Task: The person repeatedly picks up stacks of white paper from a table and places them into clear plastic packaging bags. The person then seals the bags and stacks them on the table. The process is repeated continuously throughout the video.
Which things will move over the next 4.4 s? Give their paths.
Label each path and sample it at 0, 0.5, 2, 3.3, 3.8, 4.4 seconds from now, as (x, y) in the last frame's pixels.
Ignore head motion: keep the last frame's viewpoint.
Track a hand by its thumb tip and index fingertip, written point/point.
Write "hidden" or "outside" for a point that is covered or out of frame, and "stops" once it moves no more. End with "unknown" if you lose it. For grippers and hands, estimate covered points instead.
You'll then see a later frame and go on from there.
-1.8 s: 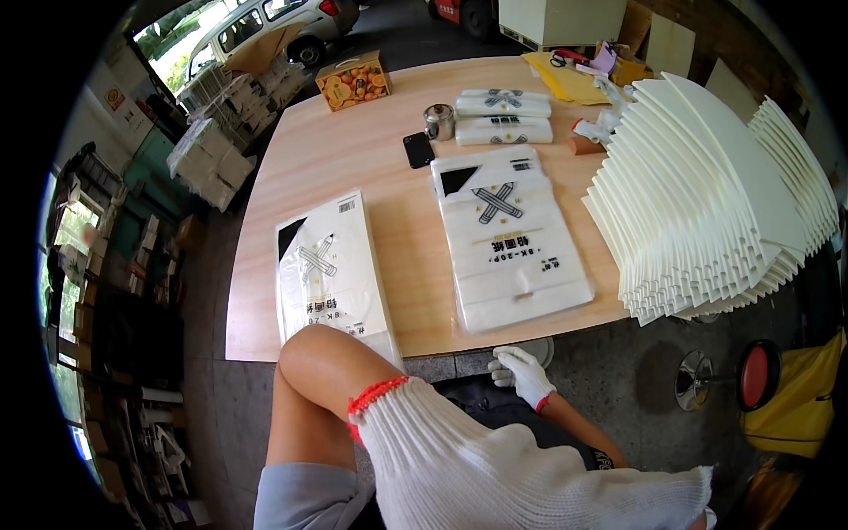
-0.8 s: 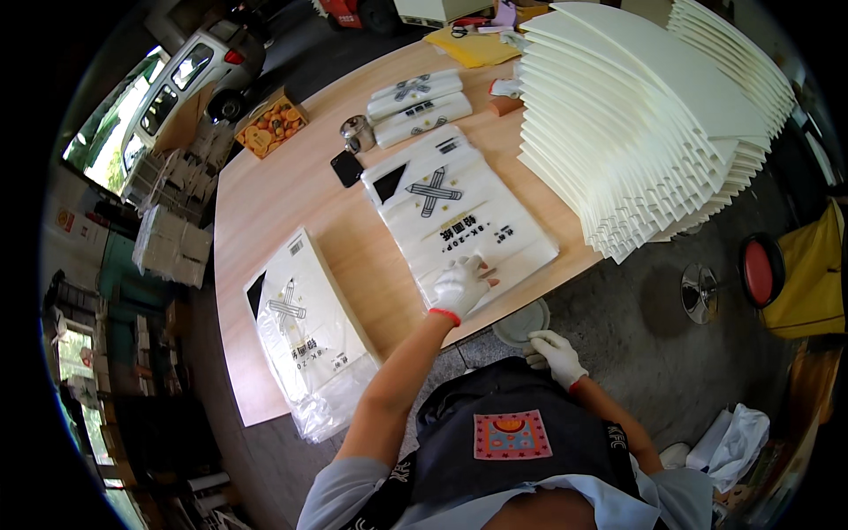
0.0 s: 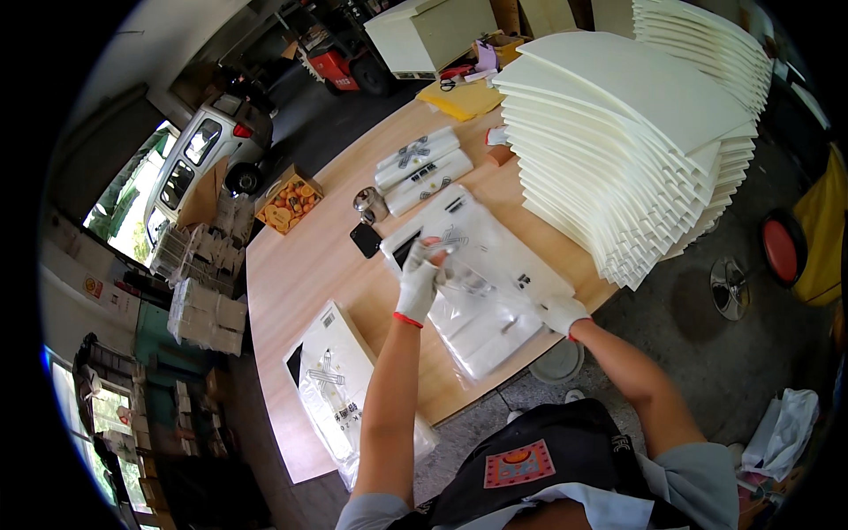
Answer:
clear printed plastic bag: (474, 289) (459, 283) (461, 305) (483, 293) (479, 309) (492, 357)
stack of white paper sheets: (636, 82) (636, 82) (616, 204) (524, 296) (507, 341) (494, 352)
left hand: (439, 251)/(439, 242) (469, 288)/(468, 268) (604, 353)/(578, 288) (571, 352)/(589, 336) (496, 385)/(494, 382) (489, 445)/(478, 447)
right hand: (528, 307)/(536, 311) (490, 309)/(482, 301) (603, 298)/(611, 280) (529, 332)/(521, 313) (562, 334)/(560, 302) (584, 399)/(575, 391)

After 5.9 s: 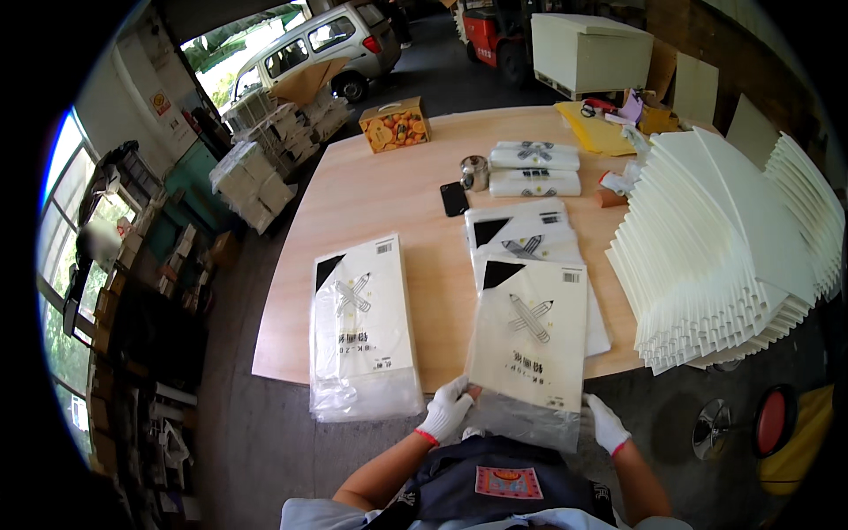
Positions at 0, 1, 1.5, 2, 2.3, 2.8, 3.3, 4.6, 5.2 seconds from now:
clear printed plastic bag: (529, 347) (365, 322) stops
stack of white paper sheets: (529, 334) (365, 310) stops
clear printed plastic bag: (521, 238) (521, 238) (537, 285) (545, 295) (556, 287) (582, 328) (582, 328) (536, 285) (532, 313)
stack of white paper sheets: (753, 199) (753, 199) (753, 199) (753, 199) (753, 199) (762, 218) (717, 283) (592, 378) (542, 342)
left hand: (475, 391)/(476, 385) (410, 353)/(408, 343) (549, 334)/(548, 332) (530, 250)/(534, 241) (558, 283)/(565, 278) (635, 276)/(645, 245) (677, 259)/(683, 244) (558, 383)/(584, 362) (538, 371)/(543, 366)
right hand: (587, 401)/(575, 402) (448, 417)/(445, 417) (557, 391)/(551, 386) (561, 338)/(561, 350) (532, 308)/(533, 297) (751, 270)/(760, 268) (752, 344)/(765, 325) (607, 398)/(605, 395) (548, 403)/(559, 381)

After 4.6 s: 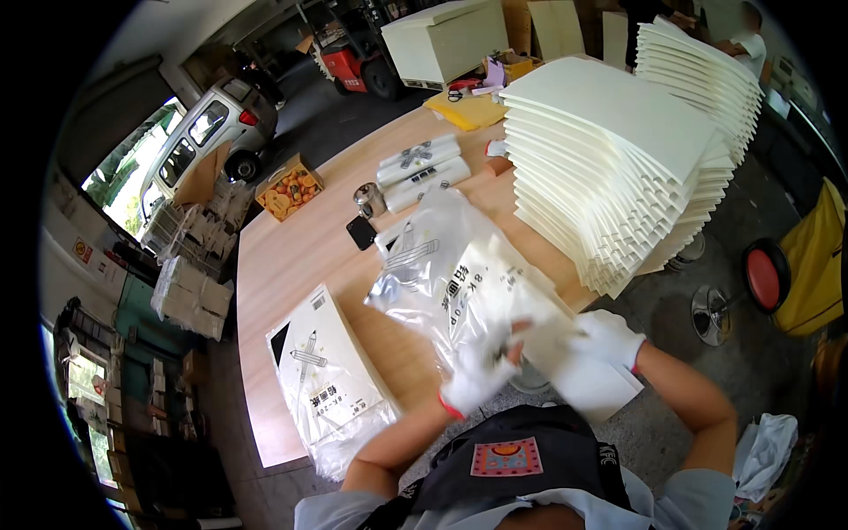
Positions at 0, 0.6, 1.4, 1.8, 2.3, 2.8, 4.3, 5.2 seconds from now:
clear printed plastic bag: (448, 276) (465, 301) (483, 345) (483, 332) (321, 365) (325, 376) stops
stack of white paper sheets: (550, 331) (486, 322) (483, 340) (480, 320) (317, 354) (322, 364) stops
clear printed plastic bag: hidden hidden (424, 246) (424, 246) (424, 246) (424, 246) (446, 281) (435, 274)
stack of white paper sheets: (623, 109) (623, 109) (623, 109) (623, 109) (623, 109) (623, 109) (623, 109) (613, 127)
left hand: (512, 351)/(525, 322) (494, 349)/(497, 342) (467, 435)/(457, 435) (439, 427)/(439, 426) (285, 437)/(302, 437) (381, 396)/(373, 386) (501, 295)/(507, 284) (599, 176)/(611, 185)
right hand: (571, 343)/(570, 340) (516, 373)/(515, 348) (548, 413)/(561, 413) (575, 369)/(578, 370) (396, 381)/(400, 390) (437, 435)/(439, 436) (488, 306)/(491, 297) (653, 196)/(663, 184)

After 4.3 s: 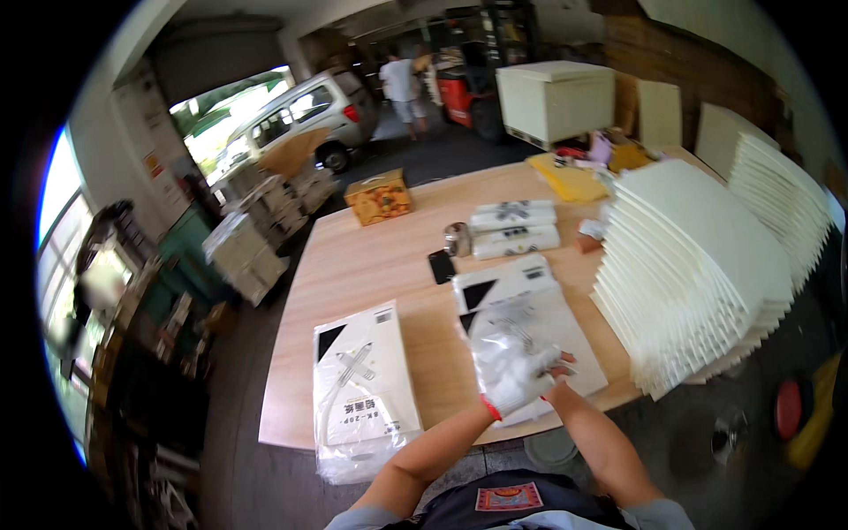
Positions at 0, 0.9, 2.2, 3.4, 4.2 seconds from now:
clear printed plastic bag: (510, 344) (511, 338) (525, 357) (514, 384) (362, 393)
stack of white paper sheets: (716, 225) (702, 248) (572, 404) (523, 408) (362, 381)
left hand: (557, 370)/(565, 363) (677, 287)/(683, 296) (518, 340)/(522, 320) (520, 463)/(518, 458) (458, 495)/(451, 492)
right hand: (534, 376)/(539, 368) (716, 315)/(727, 306) (607, 445)/(618, 439) (592, 431)/(596, 421) (591, 495)/(594, 503)

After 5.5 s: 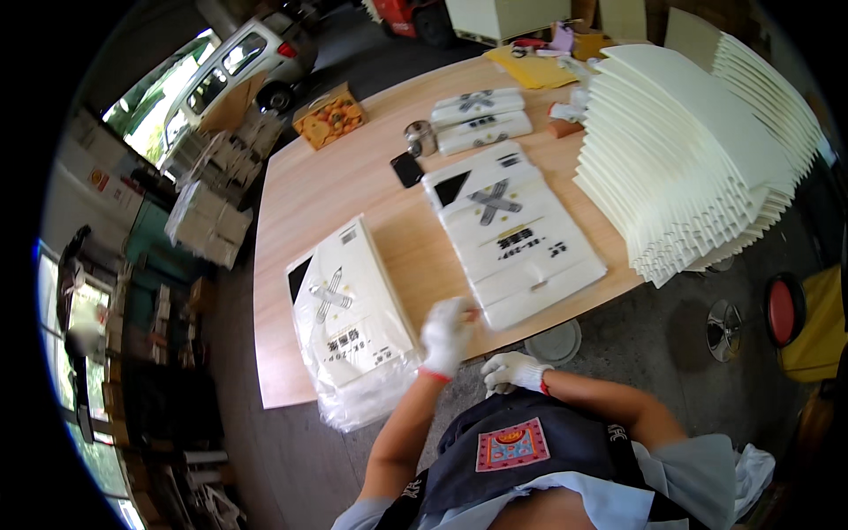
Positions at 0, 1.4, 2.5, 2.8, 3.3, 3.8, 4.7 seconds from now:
clear printed plastic bag: (511, 232) (502, 240) (558, 251) (558, 251) (558, 251) (532, 235) (510, 279)
stack of white paper sheets: (709, 109) (709, 109) (737, 117) (693, 204) (663, 231) (560, 303) (531, 301)
left hand: (470, 317)/(471, 310) (522, 233)/(529, 217) (649, 217)/(639, 163) (640, 204)/(644, 198) (645, 348)/(650, 283) (505, 222)/(512, 202) (553, 342)/(560, 335)
right hand: (486, 380)/(484, 374) (536, 256)/(531, 265) (749, 171)/(754, 169) (746, 255)/(764, 215) (639, 304)/(648, 279) (600, 349)/(613, 347) (579, 308)/(592, 286)

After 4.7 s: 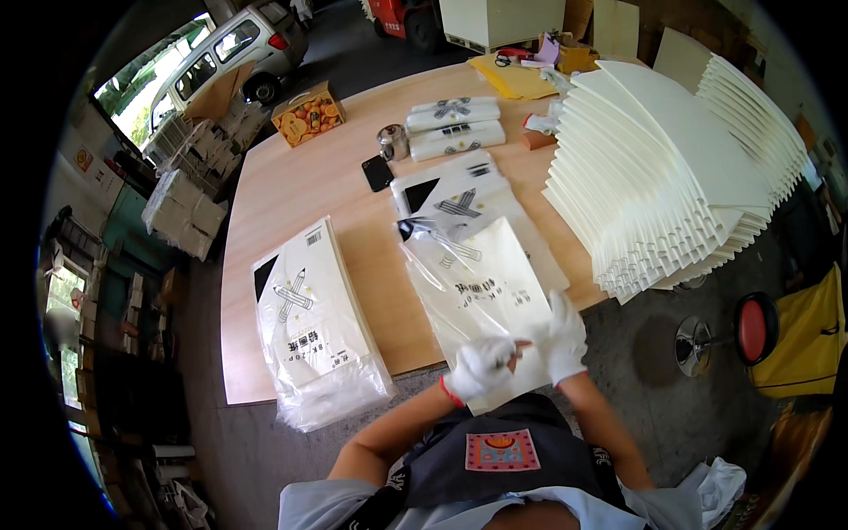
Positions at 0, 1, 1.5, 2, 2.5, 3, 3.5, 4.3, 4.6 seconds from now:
clear printed plastic bag: (470, 289) (484, 304) (403, 294) (304, 316) (323, 317) stops
stack of white paper sheets: (493, 311) (483, 289) (400, 278) (303, 303) (320, 304) stops
clear printed plastic bag: hidden (479, 239) (479, 239) (479, 239) (479, 237) (484, 237) (487, 247) (531, 271) (531, 271)
stack of white paper sheets: (696, 132) (696, 132) (696, 132) (696, 132) (696, 132) (696, 132) (696, 132) (696, 143) (681, 184)
left hand: (512, 353)/(518, 347) (432, 424)/(425, 418) (369, 366)/(374, 367) (274, 389)/(264, 387) (490, 295)/(488, 285) (476, 269)/(482, 270) (489, 239)/(492, 234) (563, 198)/(563, 176) (630, 172)/(643, 179)
right hand: (540, 321)/(555, 300) (571, 400)/(577, 407) (476, 348)/(469, 347) (370, 369)/(375, 358) (489, 367)/(485, 364) (493, 271)/(485, 277) (511, 271)/(507, 281) (705, 204)/(709, 196) (681, 242)/(693, 219)

